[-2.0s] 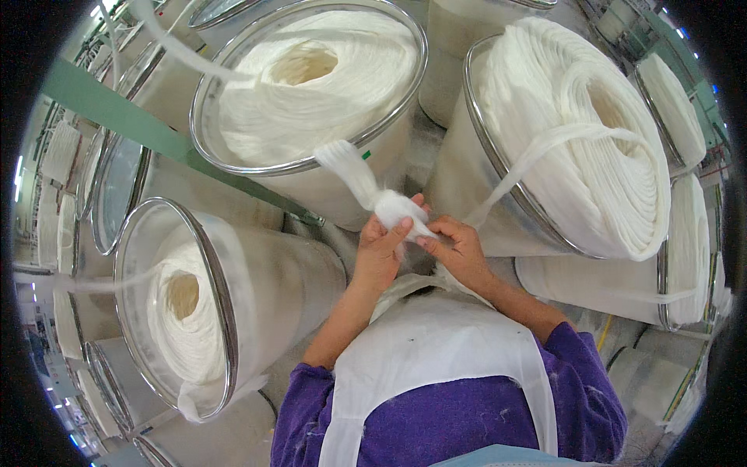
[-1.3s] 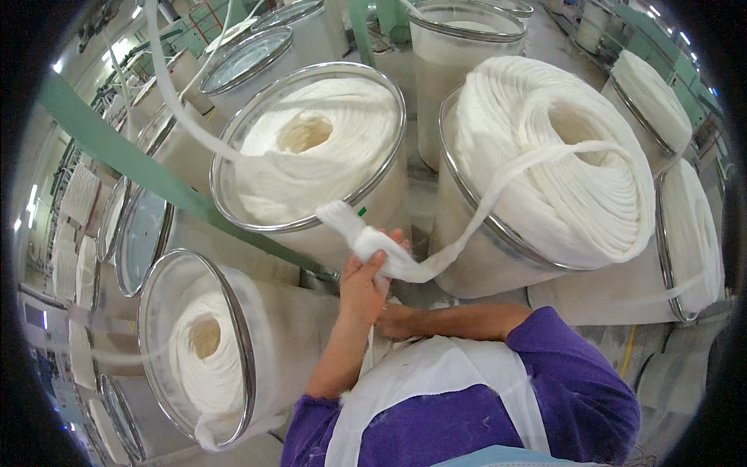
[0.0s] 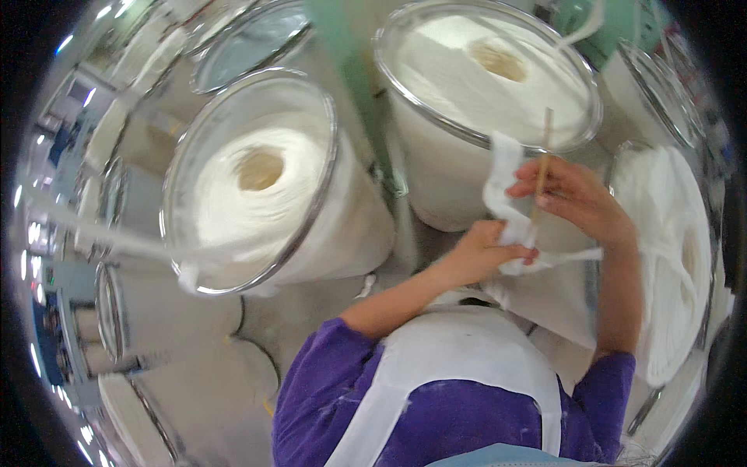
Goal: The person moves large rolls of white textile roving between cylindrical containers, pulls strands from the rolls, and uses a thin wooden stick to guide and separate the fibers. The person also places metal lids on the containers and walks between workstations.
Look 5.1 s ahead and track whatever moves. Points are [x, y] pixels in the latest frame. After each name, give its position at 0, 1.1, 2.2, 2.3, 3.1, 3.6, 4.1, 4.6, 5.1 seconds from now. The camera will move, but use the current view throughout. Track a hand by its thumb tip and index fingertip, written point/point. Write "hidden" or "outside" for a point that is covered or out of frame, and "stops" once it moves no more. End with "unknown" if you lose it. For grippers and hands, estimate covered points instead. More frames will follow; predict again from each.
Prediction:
thin wooden stick: [543, 163] [529, 152] hidden hidden [218, 395] [173, 454] [182, 461] [167, 397] [203, 422]
full can of white roving: [193, 403] [193, 403] [193, 403] [193, 403] [193, 403] [177, 401] [180, 395] [181, 380] [198, 355]
white roving strand: [566, 257] [543, 256] [524, 268] [525, 269] hidden hidden hidden hidden hidden
white roving tail end: [502, 181] [503, 159] [489, 205] [482, 203] hidden hidden hidden hidden hidden
left hand: [527, 255]/[532, 245] [511, 218]/[516, 224] [477, 249]/[470, 236] [470, 251]/[462, 237] [310, 406]/[307, 400] [301, 449]/[303, 449] [253, 453]/[255, 454] outside [212, 452]/[209, 449]
right hand: [529, 194]/[531, 186] [513, 181]/[511, 179] [503, 178]/[495, 174] [507, 177]/[496, 171] [223, 402]/[229, 397] [175, 456]/[175, 450] [180, 455]/[175, 451] [170, 402]/[165, 396] [199, 419]/[192, 412]

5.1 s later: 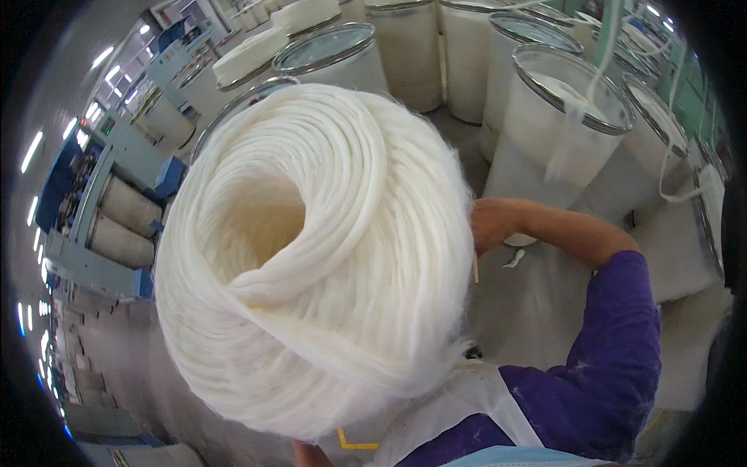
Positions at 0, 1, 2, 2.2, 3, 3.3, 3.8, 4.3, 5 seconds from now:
thin wooden stick: [476, 266] hidden hidden hidden hidden [514, 413] [604, 403] [676, 377] [686, 363]
full can of white roving: [315, 257] [517, 214] [543, 187] [555, 187] [569, 202] [566, 249] [621, 237] [637, 232] [651, 230]
white roving strand: [240, 341] [240, 341] [240, 341] [240, 341] [240, 341] [240, 341] [240, 341] [240, 341] [696, 323]
left hand: [290, 390]/[281, 385] [395, 200]/[404, 182] [578, 333]/[566, 325] [606, 336]/[608, 321] [483, 295]/[491, 280] [454, 265]/[473, 255] [547, 237]/[559, 234] [585, 283]/[592, 271] [567, 252]/[591, 259]
right hand: [470, 260]/[462, 246] [553, 353]/[558, 330] [671, 320]/[666, 313] [651, 335]/[642, 325] [587, 348]/[590, 355] [535, 383]/[537, 389] [596, 335]/[594, 347] [688, 360]/[675, 355] [696, 338]/[678, 335]

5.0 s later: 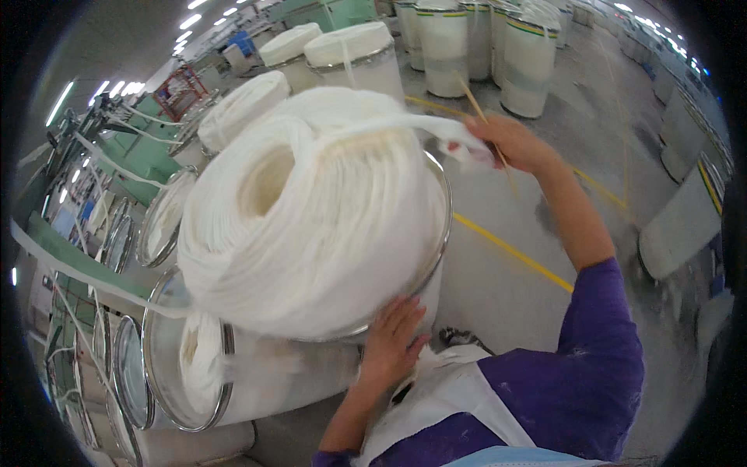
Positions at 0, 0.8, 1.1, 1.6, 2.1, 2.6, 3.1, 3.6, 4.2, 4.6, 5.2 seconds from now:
thin wooden stick: [487, 126] [434, 361] [432, 364] [428, 371] [424, 378] [382, 353] [356, 368] [374, 384] [371, 379] [349, 388] [276, 414]
full can of white roving: [315, 222] [324, 292] stops
white roving strand: [432, 126] [352, 330] [345, 333] [366, 315] [366, 315] [360, 330] [355, 344] [346, 340] [339, 343] [326, 358] [324, 337]
white roving tail end: hidden hidden hidden [252, 357] [276, 379] [292, 389] [291, 387] [278, 401] [280, 407] [271, 414] [262, 407]
left hand: [425, 338]/[422, 309] [363, 329]/[382, 335] [385, 374]/[378, 353] [279, 376]/[264, 375] [310, 394]/[321, 386] [360, 423]/[355, 417] [362, 416]/[365, 408] [338, 407]/[336, 390] [344, 416]/[326, 391] [328, 415]/[314, 389] [367, 424]/[350, 411]
right hand: [462, 123]/[452, 150] [434, 382]/[432, 380] [462, 396]/[465, 396] [469, 372]/[467, 365] [433, 381]/[426, 372] [385, 328]/[364, 333] [350, 387]/[357, 381] [356, 405]/[351, 384] [369, 410]/[368, 399] [326, 397]/[335, 402] [298, 442]/[293, 432]

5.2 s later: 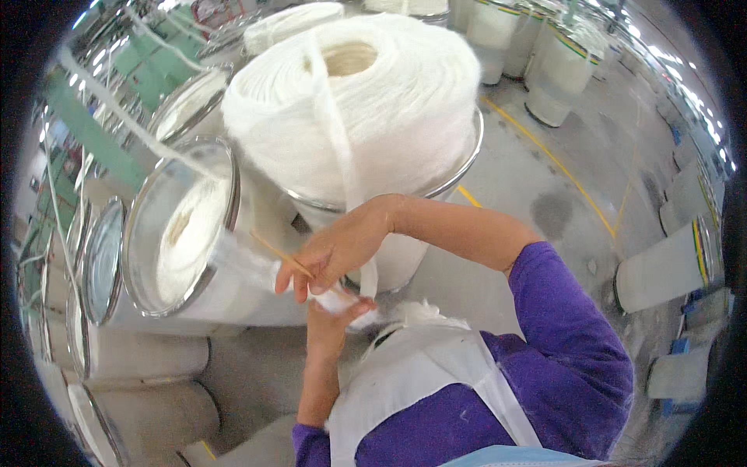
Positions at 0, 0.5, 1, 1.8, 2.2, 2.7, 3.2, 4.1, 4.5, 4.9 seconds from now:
thin wooden stick: [284, 257] [292, 261] [284, 252] [262, 233] [315, 274] [496, 240] [554, 188] [514, 76] [503, 56] [479, 53]
full can of white roving: hidden hidden hidden hidden hidden [419, 38] [419, 38] [419, 38] [419, 38] [392, 19]
left hand: [365, 304]/[350, 289] [367, 306]/[372, 299] [353, 291]/[364, 279] [330, 277]/[354, 279] [284, 300]/[306, 306] [332, 311]/[337, 311] [449, 247]/[445, 248] [475, 123]/[471, 126] [460, 32]/[457, 29] [440, 15]/[443, 13]
right hand: [301, 292]/[291, 290] [324, 293]/[315, 280] [308, 290]/[309, 275] [264, 243]/[270, 238] [325, 282]/[327, 268] [499, 242]/[489, 231] [555, 188]/[548, 188] [562, 195]/[564, 198] [502, 57]/[501, 62] [477, 51]/[479, 58]

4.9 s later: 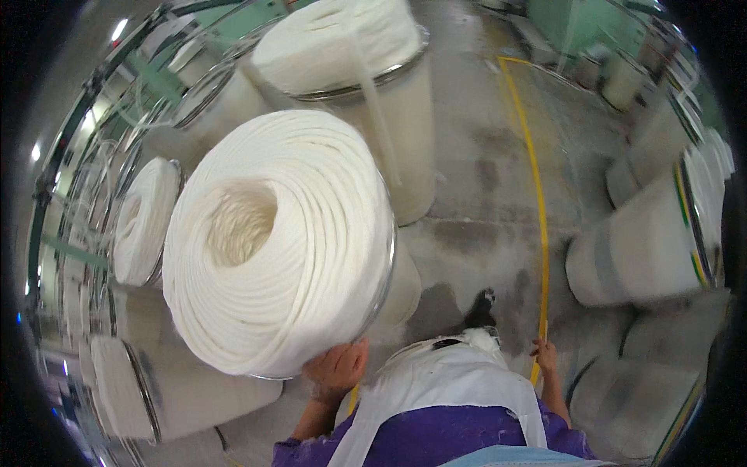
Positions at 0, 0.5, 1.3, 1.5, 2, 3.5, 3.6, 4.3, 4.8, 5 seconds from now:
thin wooden stick: [545, 334] [438, 63] hidden hidden hidden [228, 63] [227, 64] [208, 87] [223, 74] [218, 80]
full can of white roving: [356, 93] [356, 93] [347, 69] [349, 60] [335, 39] [266, 25] [266, 25] [266, 25] hidden hidden
nearly empty can of white roving: hidden [228, 96] [228, 96] [228, 96] [228, 96] [203, 99] [202, 100] [192, 110] [190, 112] [187, 120]
left hand: [361, 343]/[357, 355] [455, 185]/[445, 178] [342, 159]/[342, 166] [355, 123]/[353, 130] [352, 36]/[346, 42] [182, 125]/[172, 135] [179, 127]/[169, 137] [164, 139]/[159, 139] [174, 140]/[167, 144] [176, 141]/[168, 147]
right hand: [540, 333]/[534, 340] [441, 72]/[438, 74] [435, 63]/[432, 60] [434, 53]/[426, 53] [401, 23]/[399, 25] [223, 71]/[224, 75] [222, 73]/[223, 77] [204, 93]/[208, 94] [218, 81]/[221, 84] [213, 83]/[217, 86]

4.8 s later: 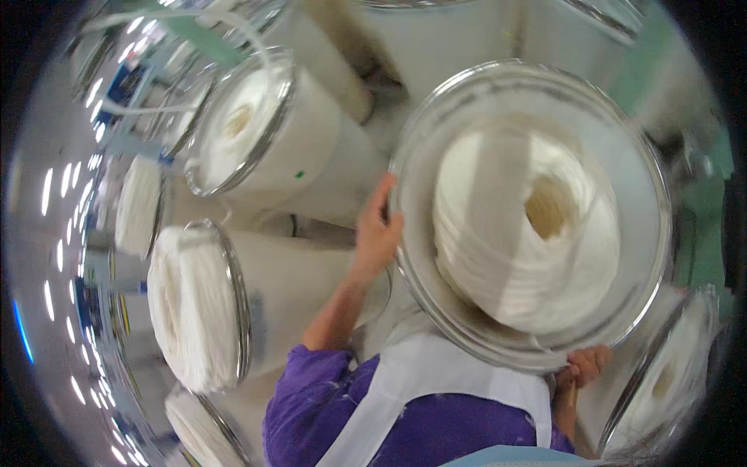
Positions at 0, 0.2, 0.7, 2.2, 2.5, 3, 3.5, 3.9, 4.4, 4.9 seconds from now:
thin wooden stick: [573, 395] [610, 326] [571, 252] hidden hidden hidden hidden hidden hidden hidden
nearly empty can of white roving: [528, 222] [503, 201] [459, 161] [469, 183] stops
left hand: [396, 213]/[389, 176] [397, 220]/[382, 186] [393, 187]/[358, 161] [408, 235]/[413, 232] [443, 242]/[452, 233] [435, 263]/[437, 261] [436, 258]/[435, 254] [440, 250]/[433, 243] [451, 225]/[450, 231] [334, 294]/[329, 281]
right hand: [571, 368]/[570, 359] [608, 312]/[604, 304] [573, 221]/[572, 215] [483, 246]/[479, 220] [483, 258]/[482, 249] [486, 237]/[485, 234] [469, 236]/[464, 232] [479, 235]/[472, 234] [443, 264]/[451, 257] [463, 251]/[457, 241]

